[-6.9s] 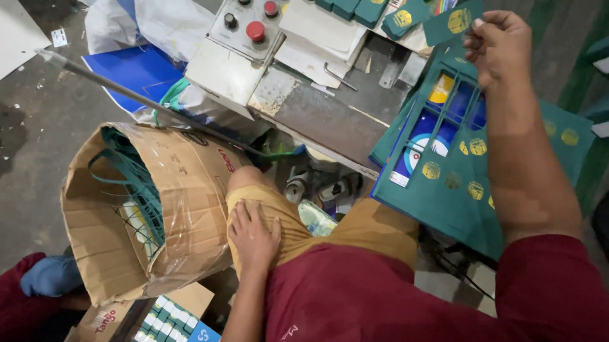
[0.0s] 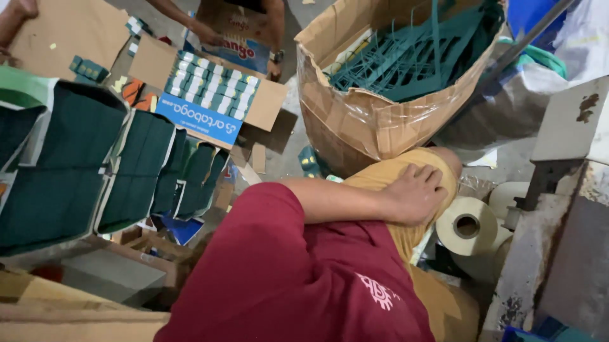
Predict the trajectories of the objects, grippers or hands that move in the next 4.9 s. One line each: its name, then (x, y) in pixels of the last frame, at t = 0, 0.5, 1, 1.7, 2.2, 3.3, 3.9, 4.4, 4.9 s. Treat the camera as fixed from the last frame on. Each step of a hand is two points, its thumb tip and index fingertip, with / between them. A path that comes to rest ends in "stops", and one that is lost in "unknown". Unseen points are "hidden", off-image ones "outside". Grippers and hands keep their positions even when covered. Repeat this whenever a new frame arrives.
stack of green die-cut sheets with yellow logos: (557, 334) (557, 334) (557, 334) outside outside outside outside outside outside
left hand: (430, 210)/(436, 192) (431, 212)/(437, 195) (427, 198)/(428, 187) outside outside outside outside outside outside

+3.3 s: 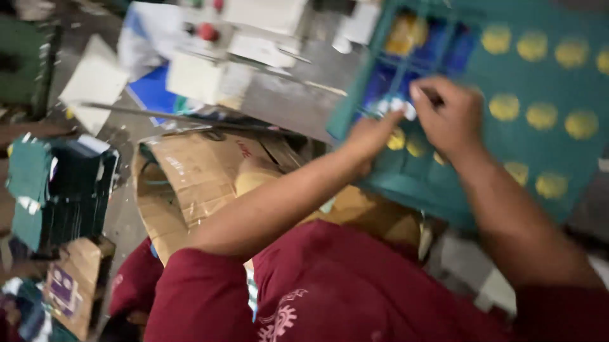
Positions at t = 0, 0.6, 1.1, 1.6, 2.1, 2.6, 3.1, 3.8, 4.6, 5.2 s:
stack of green die-cut sheets with yellow logos: (481, 109) (500, 126) (497, 126) (490, 123) (485, 128) (474, 127) (434, 125) (395, 132) (390, 130) (395, 133)
small stack of green tags with yellow logo: (394, 143) (397, 141) (396, 139) (393, 142) (404, 143) (394, 139) (395, 133) (402, 123) (402, 121) (388, 130)
left hand: (400, 111)/(397, 128) (399, 101)/(401, 135) (402, 99)/(412, 127) (404, 107)/(417, 134) (401, 111)/(395, 141) (397, 106)/(413, 128) (396, 103)/(407, 126) (396, 92)/(407, 110) stops
right hand: (413, 90)/(415, 85) (425, 90)/(426, 87) (425, 86)/(426, 85) (424, 89)/(424, 87) (421, 92)/(421, 91) (420, 90)/(419, 89) (424, 95)/(418, 90) (378, 167)/(368, 164) (372, 170)/(364, 168) (370, 175)/(366, 133)

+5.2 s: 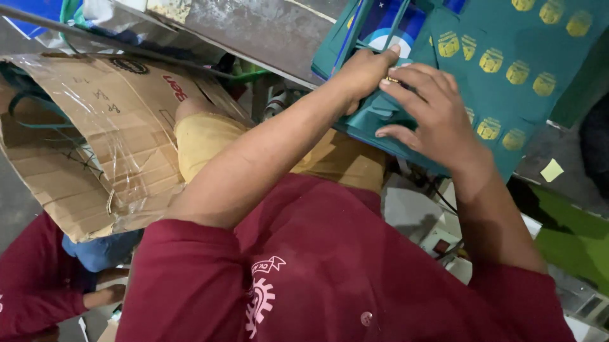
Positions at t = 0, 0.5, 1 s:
stack of green die-cut sheets with yellow logos: (466, 76) (472, 76) (448, 44)
left hand: (396, 47)/(392, 66) (392, 28)/(401, 68) (384, 41)/(394, 70)
right hand: (379, 132)/(389, 82) (384, 100)/(400, 74) (380, 91)/(406, 57)

